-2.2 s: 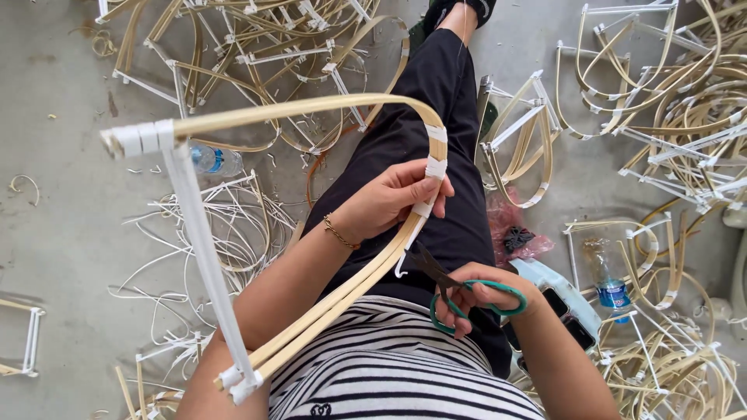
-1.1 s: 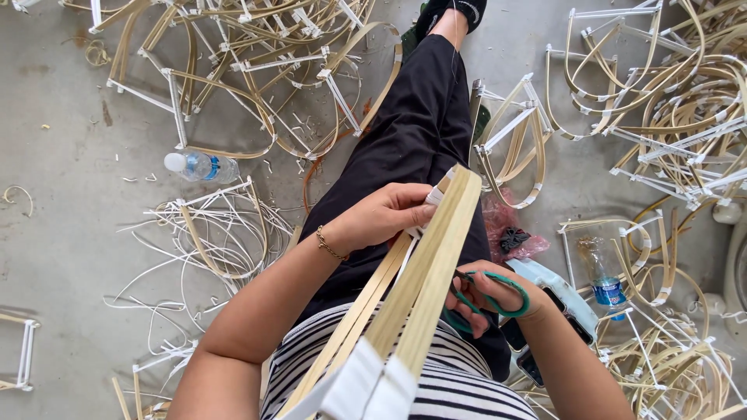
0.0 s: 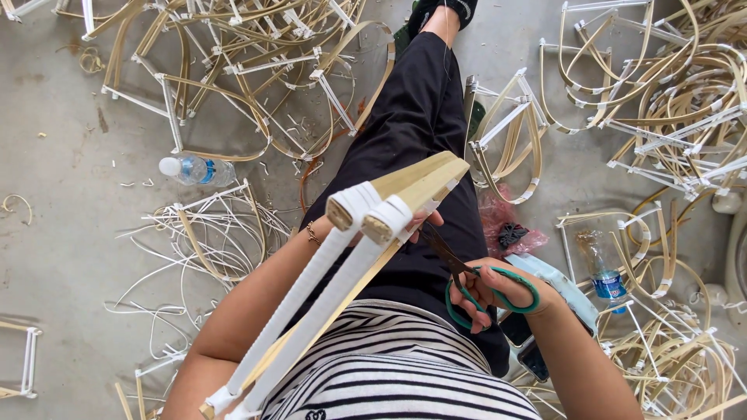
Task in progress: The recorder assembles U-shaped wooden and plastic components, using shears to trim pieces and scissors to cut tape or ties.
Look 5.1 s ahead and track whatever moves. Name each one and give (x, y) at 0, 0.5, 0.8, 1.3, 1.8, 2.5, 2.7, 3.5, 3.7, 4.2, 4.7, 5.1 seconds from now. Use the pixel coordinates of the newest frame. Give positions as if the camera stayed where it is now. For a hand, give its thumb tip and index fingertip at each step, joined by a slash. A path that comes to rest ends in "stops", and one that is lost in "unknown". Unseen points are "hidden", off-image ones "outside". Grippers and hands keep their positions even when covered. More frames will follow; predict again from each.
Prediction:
green-handled scissors: (469, 275) (468, 270) (492, 283) (453, 245) (497, 224) (512, 228) stops
U-shaped wooden frame with white crossbar: (350, 257) (362, 256) (408, 273) (450, 229) (423, 181) (450, 183) (458, 164) (427, 218) (426, 220) outside (317, 1) (317, 1)
U-shaped wooden frame with white crossbar: (508, 147) (508, 147) (508, 147) (508, 147) (508, 147) (508, 147) (508, 147) (508, 147) (508, 147) (508, 147) (516, 163) (559, 162)
left hand: (408, 199)/(436, 185) (416, 231)/(439, 218) (400, 246)/(422, 236) (398, 228)/(413, 226) (395, 208)/(410, 201) (393, 180)/(414, 200) (420, 235)/(427, 236) (374, 159)/(382, 131) (374, 161)/(384, 140) outside (376, 205)/(364, 170) (387, 194)/(373, 157)
right hand: (487, 264)/(459, 298) (484, 260)/(456, 291) (473, 266)/(458, 286) (450, 272)/(461, 244) (494, 234)/(510, 221) (512, 193)/(485, 195) (513, 191)/(482, 180) (460, 272)/(475, 225) (464, 271)/(479, 227) (524, 187)/(528, 175) (473, 187)/(477, 179) (577, 197)/(602, 186)

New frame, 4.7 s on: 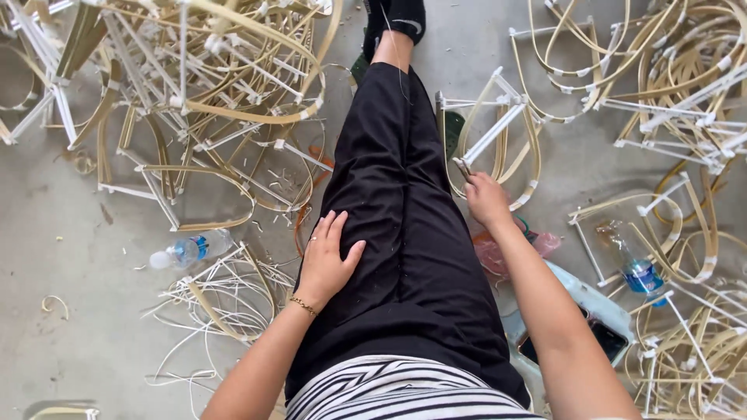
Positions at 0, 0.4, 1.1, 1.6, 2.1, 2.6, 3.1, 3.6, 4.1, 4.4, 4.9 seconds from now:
U-shaped wooden frame with white crossbar: (502, 154) (516, 183) (415, 244) (480, 243) (458, 247) (390, 259) (385, 314) (345, 306) (356, 310) (373, 304) (376, 214)
left hand: (360, 245)/(341, 212) (367, 233)/(344, 200) (377, 215)/(387, 197) (414, 314)/(404, 264) (403, 303)/(394, 261) (326, 221)/(330, 224) (412, 233)/(434, 196) (419, 327)/(410, 311) (419, 336)/(406, 327) (419, 336)/(416, 323) (401, 275)/(418, 240)
right hand: (465, 189)/(467, 178) (546, 213)/(569, 196) (487, 332)/(487, 319) (528, 237)/(511, 210) (506, 238)/(490, 215) (455, 311)/(452, 281) (408, 255)/(401, 247) (444, 308)/(434, 328) (434, 328)/(428, 330) (433, 332)/(430, 335) (473, 269)/(477, 263)

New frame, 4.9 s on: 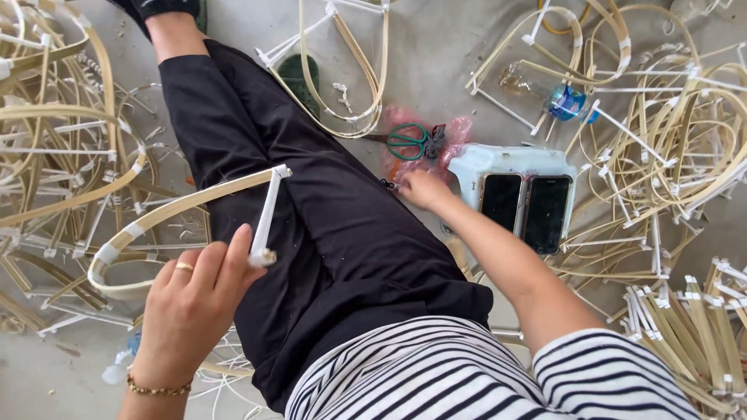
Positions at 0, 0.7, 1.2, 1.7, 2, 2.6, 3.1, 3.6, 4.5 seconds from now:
red-handled pruning shears: (391, 186) (406, 190) (357, 265) (344, 266) (341, 241) (384, 155) hidden hidden hidden
U-shaped wooden frame with white crossbar: (187, 233) (94, 299) (268, 397) (295, 381) (275, 370) hidden hidden hidden hidden
U-shaped wooden frame with white crossbar: (341, 70) (341, 70) (341, 70) (341, 70) (341, 70) (341, 70) (344, 78) (335, 88) (239, 270)
left hand: (258, 268)/(244, 230) (169, 238)/(197, 220) (268, 268)/(285, 256) (278, 268)/(291, 264) (279, 262)/(292, 256) (137, 232)/(83, 220) (271, 242)/(238, 218) (269, 241)/(235, 219) (140, 274)/(180, 277)
right hand: (399, 191)/(400, 183) (413, 200)/(426, 184) (391, 311)/(345, 249) (377, 301)/(330, 246) (369, 270)/(340, 240) (386, 174)/(398, 141) (336, 125)/(338, 119) (317, 136)/(322, 128) (302, 191)/(290, 174)

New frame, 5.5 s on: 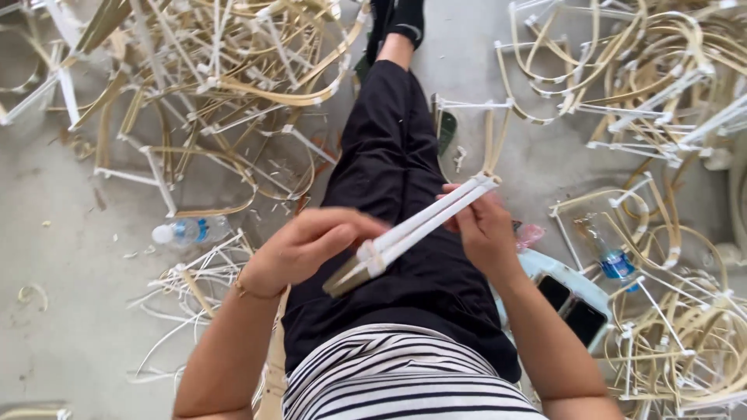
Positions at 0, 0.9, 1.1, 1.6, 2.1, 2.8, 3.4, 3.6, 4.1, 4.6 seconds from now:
red-handled pruning shears: hidden (466, 218) (466, 218) (466, 218) (466, 218) (436, 261) (456, 272) (449, 276) (435, 266) (427, 254)
U-shaped wooden frame with white crossbar: (409, 236) (437, 273) (430, 269) (566, 251) (504, 235) (389, 249) (349, 322) (357, 327) (345, 322) (337, 306)
left hand: (355, 229)/(380, 234) (412, 290)/(404, 291) (423, 323)/(416, 312) (424, 303)/(422, 287) (359, 204)/(378, 183) (372, 228)/(385, 208) (393, 238)/(410, 233) (398, 239)/(412, 239) (393, 239)/(404, 244) (388, 237)/(401, 239)
right hand: (460, 201)/(451, 191) (442, 292)/(443, 317) (442, 313)/(449, 335) (433, 296)/(425, 306) (470, 255)/(481, 248) (457, 278)/(462, 241) (460, 321)/(449, 265) (449, 321)/(440, 252) (439, 303)/(430, 250) (437, 283)/(432, 257)

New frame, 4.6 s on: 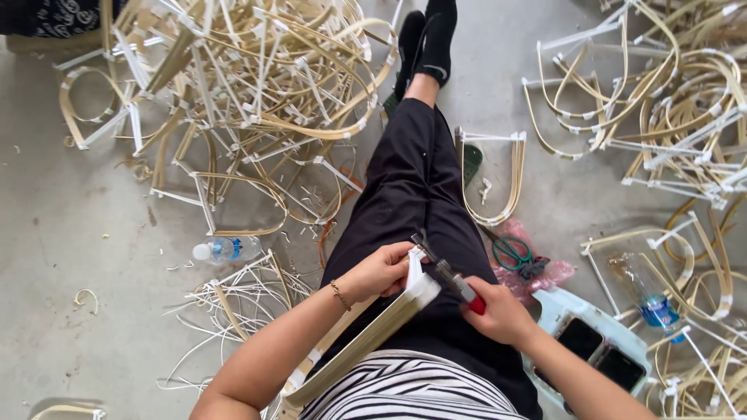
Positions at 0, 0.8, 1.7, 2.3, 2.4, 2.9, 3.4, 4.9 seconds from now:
red-handled pruning shears: (453, 280) (499, 277) hidden hidden hidden hidden hidden hidden
U-shaped wooden frame with white crossbar: (362, 327) (367, 65) (367, 65) (367, 65) (367, 65) hidden hidden hidden
U-shaped wooden frame with white crossbar: (490, 176) (490, 176) (481, 180) (462, 204) (450, 200) (329, 178) (424, 198) (389, 242)
U-shaped wooden frame with white crossbar: (493, 180) (493, 180) (485, 183) (478, 206) (472, 206) (471, 184) (412, 218) (412, 218)
left hand: (415, 260)/(428, 263) (420, 225)/(389, 183) (407, 226)/(392, 189) (438, 211)/(440, 202) (447, 208)/(463, 211) (265, 202)/(288, 214) (298, 226)/(335, 215) (321, 185)/(335, 178)
right hand: (462, 310)/(458, 283) (485, 281)/(499, 273) (456, 214)/(456, 207) (486, 252)/(482, 237) (476, 259)/(473, 240) (467, 257)/(465, 234) (472, 271)/(471, 236) (434, 320)/(435, 285)

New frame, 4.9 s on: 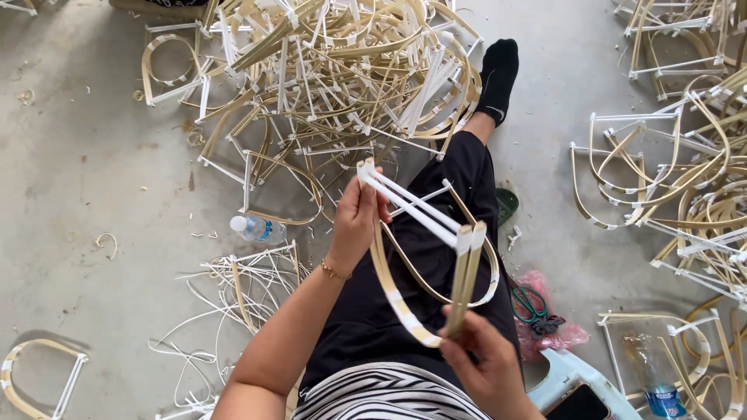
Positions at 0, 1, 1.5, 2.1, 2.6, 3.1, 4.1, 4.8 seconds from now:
red-handled pruning shears: hidden hidden hidden (488, 309) (488, 309) (523, 330) (483, 340) (514, 305)
U-shaped wooden frame with white crossbar: (418, 257) (416, 352) (375, 332) (352, 268) (359, 276) (362, 280) (379, 371) (403, 284)
left hand: (372, 186)/(385, 184) (461, 291)/(460, 304) (450, 274)/(455, 285) (427, 246)/(438, 249) (425, 244)/(434, 249) (427, 235)/(437, 230) (437, 290)/(448, 296) (402, 196)/(410, 182)
right hand: (449, 342)/(457, 308) (467, 287)/(463, 295) (525, 279)/(510, 277) (513, 316)/(520, 316) (482, 328)/(495, 312) (524, 332)/(508, 331) (482, 385)/(482, 323) (482, 341)/(482, 310)

